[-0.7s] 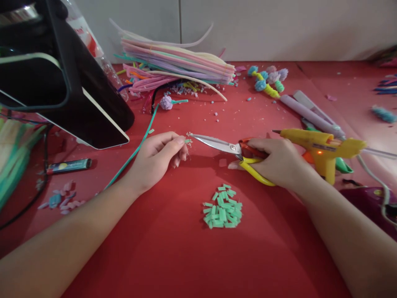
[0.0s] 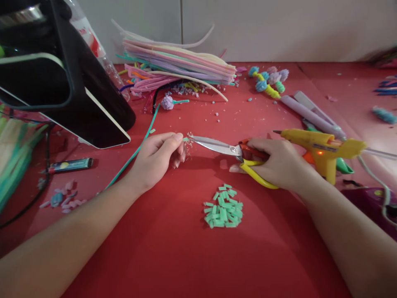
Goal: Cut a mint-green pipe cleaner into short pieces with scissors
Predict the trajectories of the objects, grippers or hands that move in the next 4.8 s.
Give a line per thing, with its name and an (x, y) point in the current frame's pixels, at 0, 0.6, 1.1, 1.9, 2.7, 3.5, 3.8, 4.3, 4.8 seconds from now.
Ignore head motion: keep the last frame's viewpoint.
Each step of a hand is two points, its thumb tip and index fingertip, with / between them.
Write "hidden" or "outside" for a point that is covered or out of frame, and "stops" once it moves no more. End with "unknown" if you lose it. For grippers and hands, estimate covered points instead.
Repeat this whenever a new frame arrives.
scissors with yellow and red handles: (239, 152) (239, 150) (238, 150) (239, 148) (239, 148) (240, 150) (233, 149) (238, 148) (237, 163)
short mint-green pipe cleaner piece: (185, 140) (188, 141) (155, 141) hidden hidden hidden hidden hidden hidden
short mint-green pipe cleaner piece: hidden hidden hidden hidden (195, 145) (185, 143) (186, 138) (195, 146) (188, 150)
left hand: (181, 136)/(179, 157) (184, 138)/(181, 159) (153, 140)/(129, 157) (203, 197)/(201, 206) (196, 146)/(191, 148) (185, 133)/(179, 154) (185, 135)/(184, 148) (192, 143)/(188, 158) (189, 144)/(184, 163)
right hand: (228, 165)/(257, 160) (227, 161)/(259, 160) (226, 162)/(258, 160) (227, 160)/(259, 158) (228, 161)/(261, 158) (229, 163)/(255, 160) (228, 160)/(256, 156) (235, 157)/(255, 156) (241, 138)/(257, 145)

